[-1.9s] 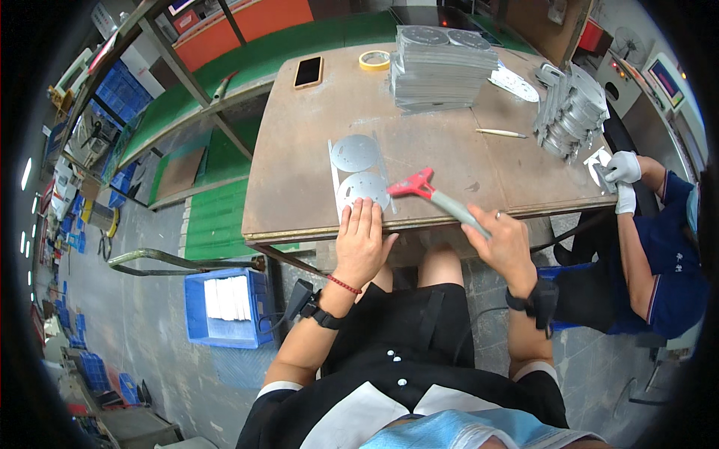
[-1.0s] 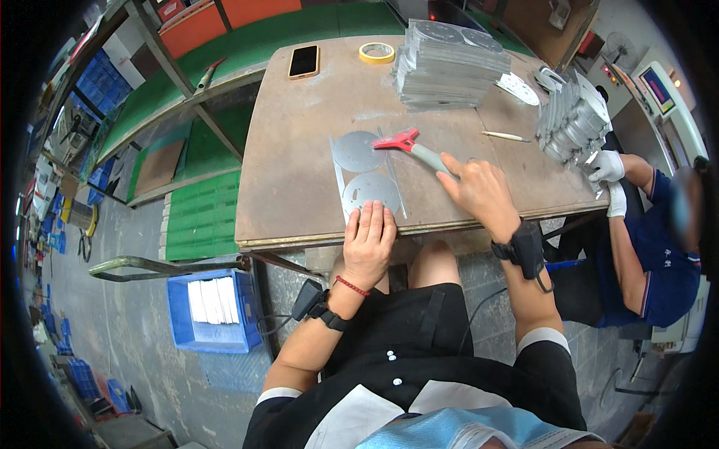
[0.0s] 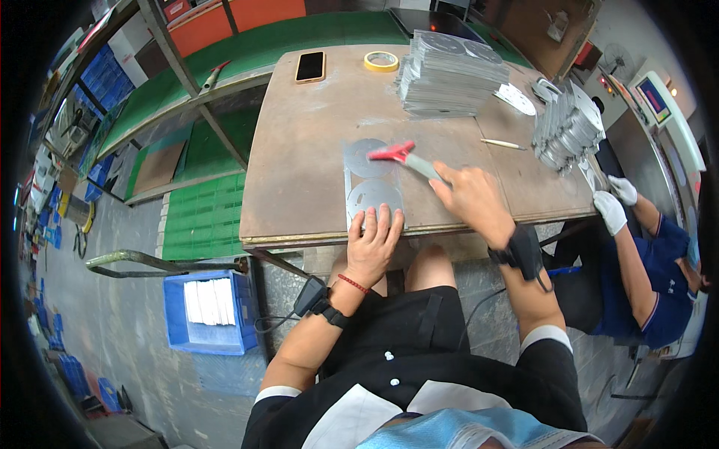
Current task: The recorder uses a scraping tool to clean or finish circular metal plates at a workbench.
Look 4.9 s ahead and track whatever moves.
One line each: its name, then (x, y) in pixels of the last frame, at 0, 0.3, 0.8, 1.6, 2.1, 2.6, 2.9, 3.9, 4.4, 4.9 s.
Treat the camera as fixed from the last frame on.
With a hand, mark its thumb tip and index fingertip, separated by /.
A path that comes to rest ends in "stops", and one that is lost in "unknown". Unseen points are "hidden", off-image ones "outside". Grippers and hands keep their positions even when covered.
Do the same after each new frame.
red scraper with grey handle: (413, 162) (407, 156) (406, 174) (411, 149) (465, 191) (439, 197) (432, 200) (418, 202) (423, 175) (447, 185)
twin-disc metal plate: (372, 178) (371, 178) (369, 177) (375, 188) (372, 195) stops
left hand: (390, 238)/(397, 215) (391, 237)/(398, 214) (391, 236)/(399, 212) (374, 248)/(378, 227) (356, 241)/(344, 193) (355, 224)/(336, 185) (355, 224)/(335, 183) (356, 222)/(338, 184) (354, 221)/(336, 183) (349, 218)/(337, 182)
right hand: (435, 187)/(440, 174) (434, 183)/(434, 166) (435, 196)/(437, 180) (442, 169)/(444, 155) (503, 215)/(500, 193) (484, 221)/(478, 200) (473, 227)/(468, 202) (447, 230)/(450, 207) (451, 208)/(456, 188) (484, 211)/(484, 191)

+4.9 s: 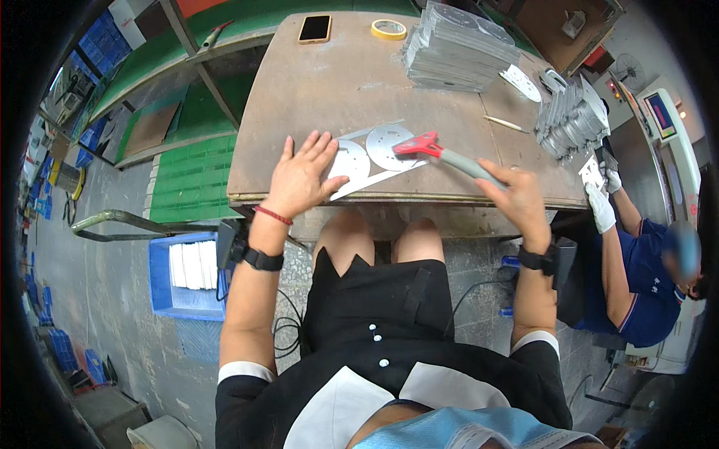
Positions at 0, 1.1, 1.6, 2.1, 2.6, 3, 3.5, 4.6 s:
red scraper with grey handle: (448, 156) (429, 169) (427, 168) (448, 142) (428, 125) (402, 123) (389, 126) (462, 126)
twin-disc metal plate: (368, 156) (359, 156) (361, 153) (360, 152) (360, 150) (359, 151) (361, 152) (343, 145)
left hand: (345, 180)/(335, 143) (326, 168)/(337, 147) (329, 168)/(337, 144) (408, 202)/(407, 172) (408, 198)/(409, 174) (409, 197)/(409, 174) (411, 198)/(411, 176) (302, 162)/(290, 160)
right hand: (484, 186)/(486, 166) (474, 198)/(470, 176) (466, 195)/(465, 173) (483, 170)/(482, 150) (467, 151)/(465, 132) (446, 148)/(442, 128) (431, 147)/(426, 126) (484, 162)/(486, 151)

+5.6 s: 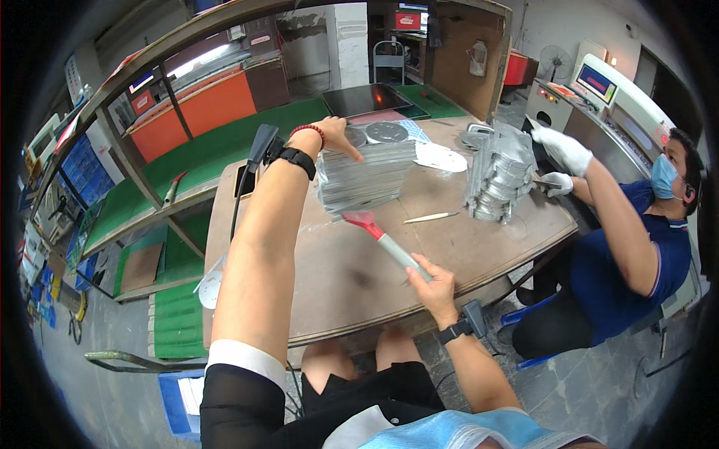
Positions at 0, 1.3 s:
red scraper with grey handle: (386, 241) (404, 293)
twin-disc metal plate: (365, 134) (342, 303)
left hand: (360, 164)/(344, 123) (357, 338)/(321, 309)
right hand: (412, 273)/(417, 258) (425, 324)/(431, 304)

